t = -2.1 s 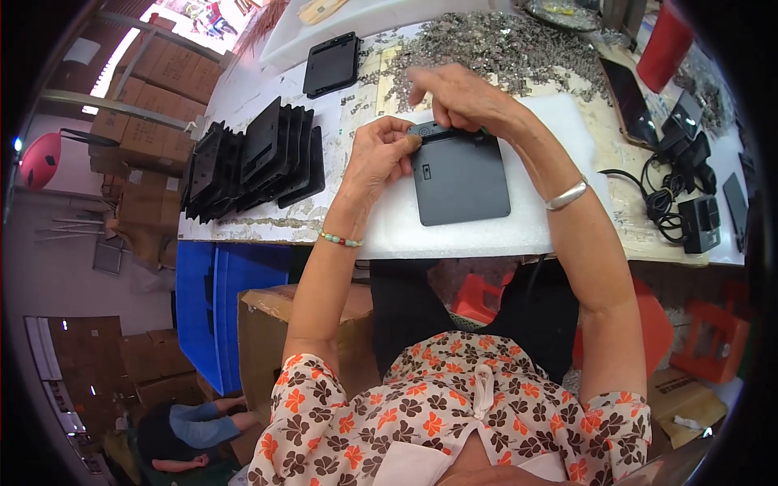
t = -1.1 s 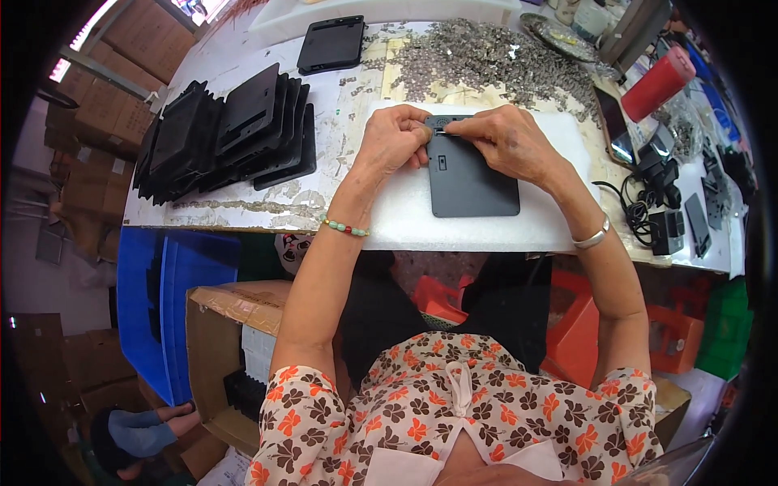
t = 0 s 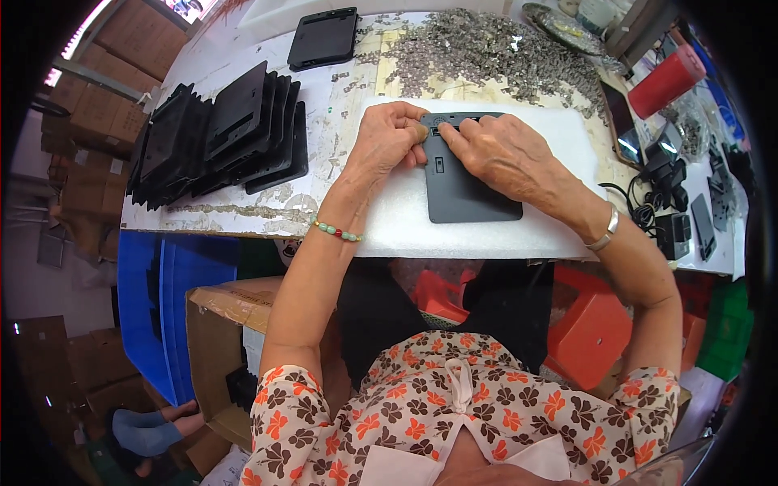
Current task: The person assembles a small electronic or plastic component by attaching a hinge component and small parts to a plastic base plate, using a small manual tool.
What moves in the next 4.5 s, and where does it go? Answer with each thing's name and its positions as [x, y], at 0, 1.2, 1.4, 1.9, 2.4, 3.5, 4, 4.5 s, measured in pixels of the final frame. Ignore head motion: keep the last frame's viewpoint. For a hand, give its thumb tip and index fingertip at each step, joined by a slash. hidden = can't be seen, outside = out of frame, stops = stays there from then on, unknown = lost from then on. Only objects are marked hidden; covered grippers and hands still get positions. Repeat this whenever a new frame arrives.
small green-handled screwdriver: hidden hidden [519, 78] [538, 73] [524, 75] [554, 79] [568, 81] [562, 78]
left hand: [424, 134]/[429, 124] [432, 134]/[430, 123] [434, 131]/[431, 122] [424, 123]/[429, 120] [422, 122]/[425, 119] [436, 108]/[433, 112] [443, 115]/[444, 113] [442, 113]/[446, 109]
right hand: [468, 146]/[469, 139] [513, 104]/[516, 101] [517, 83]/[516, 81] [530, 81]/[528, 77] [514, 79]/[515, 78] [545, 95]/[545, 90] [561, 92]/[558, 87] [554, 82]/[556, 77]

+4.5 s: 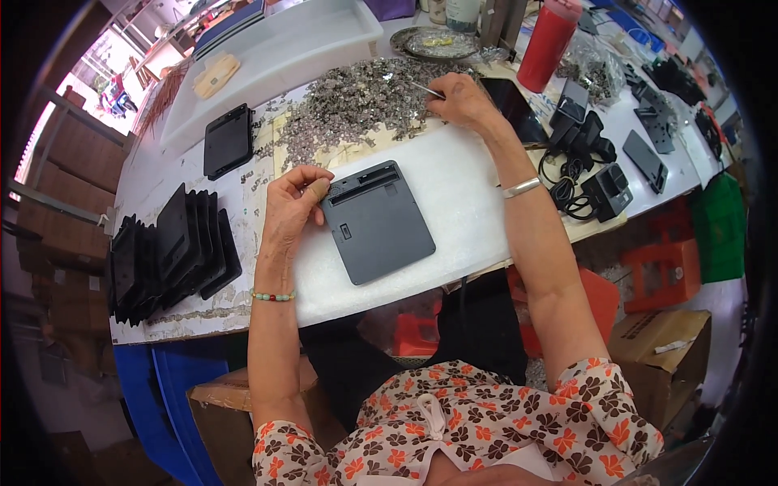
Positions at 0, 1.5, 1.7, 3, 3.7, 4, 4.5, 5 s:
small green-handled screwdriver: [440, 96] [447, 90] [454, 90] [412, 100] [372, 136] [374, 145] [376, 140] [383, 138]
small metal hinge: hidden hidden hidden hidden [347, 149] [346, 164] [355, 183] [361, 184]
right hand: [434, 104]/[435, 97] [435, 104]/[442, 111] [444, 98]/[448, 92] [393, 113]/[405, 119] [350, 150]/[366, 155] [345, 155]/[364, 162] [355, 147]/[364, 159] [360, 146]/[369, 155]

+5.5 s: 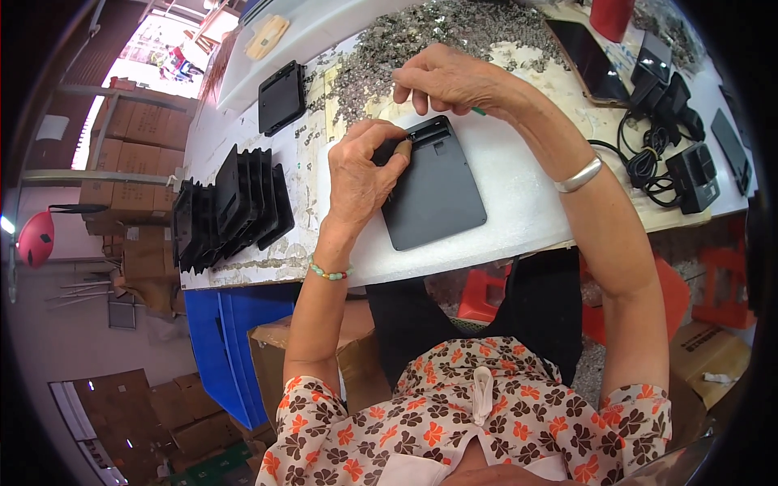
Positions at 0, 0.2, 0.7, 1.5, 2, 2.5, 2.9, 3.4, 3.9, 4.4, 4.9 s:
small green-handled screwdriver: [435, 90] [429, 97] [424, 126] [430, 125] [427, 109] [427, 103] [417, 93] [406, 106] [426, 108] [419, 110] [410, 109]
small metal hinge: [410, 136] [410, 136] [409, 137] [417, 146] [409, 138] [400, 130] [393, 123] [393, 127] [377, 170] [364, 208] [374, 161]
left hand: [405, 147]/[401, 138] [406, 146]/[402, 137] [404, 146]/[403, 136] [399, 145]/[402, 135] [410, 151]/[412, 140] [411, 147]/[410, 139] [389, 134]/[384, 134] [388, 136]/[388, 134] [385, 147]/[392, 133] [346, 143]/[349, 139] [359, 209]/[355, 202]
right hand: [399, 86]/[409, 105] [434, 93]/[427, 99] [446, 124]/[428, 125] [450, 118]/[430, 117] [437, 106]/[433, 106] [437, 102]/[437, 105] [411, 120]/[409, 112] [399, 132]/[402, 121] [421, 127]/[428, 120] [412, 131]/[420, 128] [406, 127]/[412, 126]

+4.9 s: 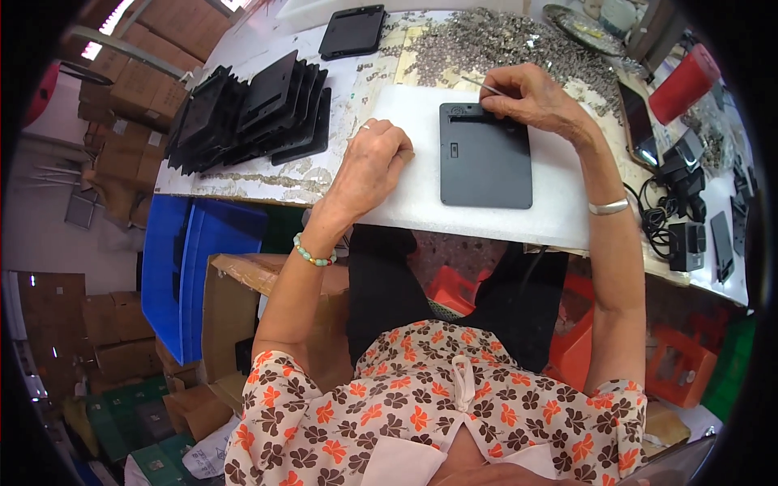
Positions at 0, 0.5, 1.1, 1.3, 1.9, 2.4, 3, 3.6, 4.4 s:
small green-handled screwdriver: [497, 92] [504, 73] [505, 70] [504, 71] [509, 94] [505, 99] [505, 95] [503, 93] [527, 120]
small metal hinge: [441, 121] [478, 81] [478, 71] [478, 72] hidden hidden hidden hidden [489, 120]
left hand: [407, 157]/[407, 150] [472, 72]/[477, 65] [470, 67]/[470, 61] [470, 71]/[470, 64] [465, 104]/[473, 98] [467, 104]/[473, 100] [472, 116]/[477, 108] [473, 115]/[477, 104] [476, 123]/[479, 110]
right hand: [489, 105]/[491, 107] [484, 83]/[485, 80] [483, 76]/[484, 79] [487, 77]/[490, 79] [498, 110]/[500, 104] [493, 116]/[495, 107] [494, 119]/[498, 111] [493, 114]/[495, 110] [532, 123]/[518, 112]

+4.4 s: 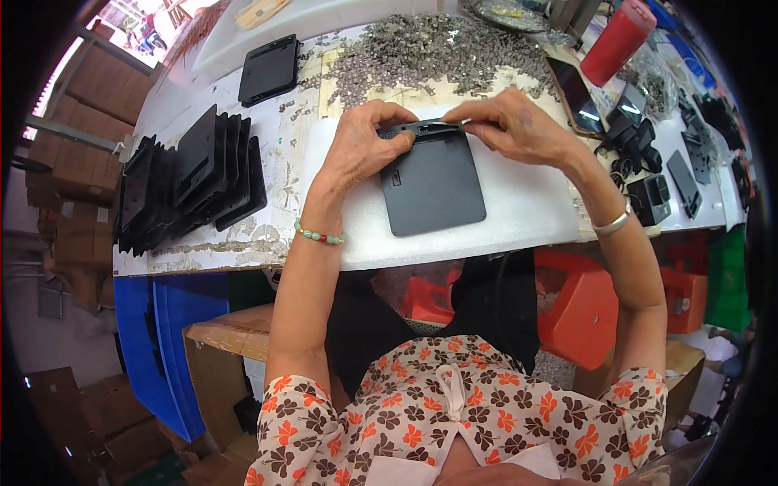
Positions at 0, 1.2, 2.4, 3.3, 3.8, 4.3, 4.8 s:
small green-handled screwdriver: [462, 124] [443, 130] [485, 52] [489, 70] [478, 73] [461, 63] [445, 75]
small metal hinge: hidden hidden hidden hidden hidden [436, 67] [422, 96]
left hand: [410, 139]/[410, 125] [408, 140]/[414, 126] [397, 133]/[400, 117] [396, 134]/[401, 120] [397, 135]/[403, 121] [405, 122]/[404, 109] [420, 107]/[414, 102]
right hand: [467, 126]/[450, 118] [466, 142]/[438, 125] [483, 66]/[485, 65] [483, 74]/[485, 65] [473, 75]/[472, 72] [442, 67]/[443, 70] [420, 88]/[430, 96]

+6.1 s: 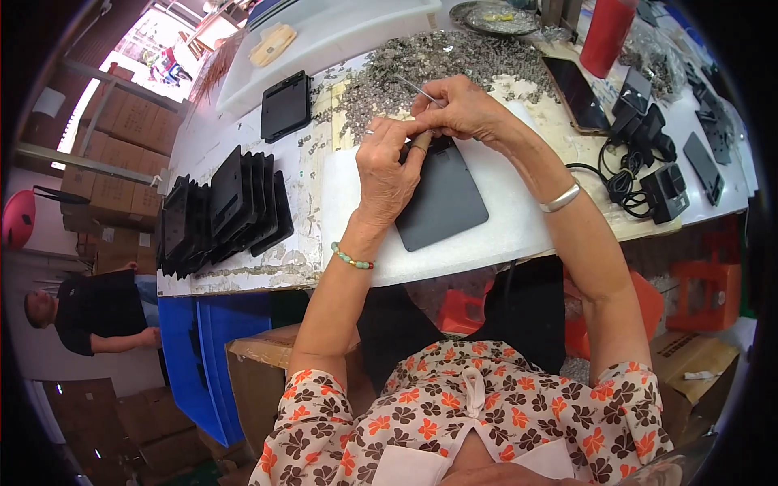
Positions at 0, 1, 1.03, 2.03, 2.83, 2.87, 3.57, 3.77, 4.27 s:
small green-handled screwdriver: [435, 101] [443, 103] [443, 103] [451, 95] [464, 118] [463, 116] [449, 113] [467, 134] [463, 135]
left hand: [424, 138]/[423, 129] [421, 135]/[417, 131] [421, 136]/[417, 134] [440, 148]/[441, 142] [433, 146]/[433, 132] [431, 141]/[429, 125] [421, 145]/[421, 133] [425, 144]/[424, 132] [416, 143]/[411, 126]
right hand: [411, 123]/[420, 122] [419, 110]/[427, 116] [419, 110]/[427, 115] [431, 106]/[436, 114] [446, 138]/[456, 135] [446, 138]/[457, 134] [453, 111]/[436, 108] [475, 138]/[454, 136] [470, 138]/[452, 132]

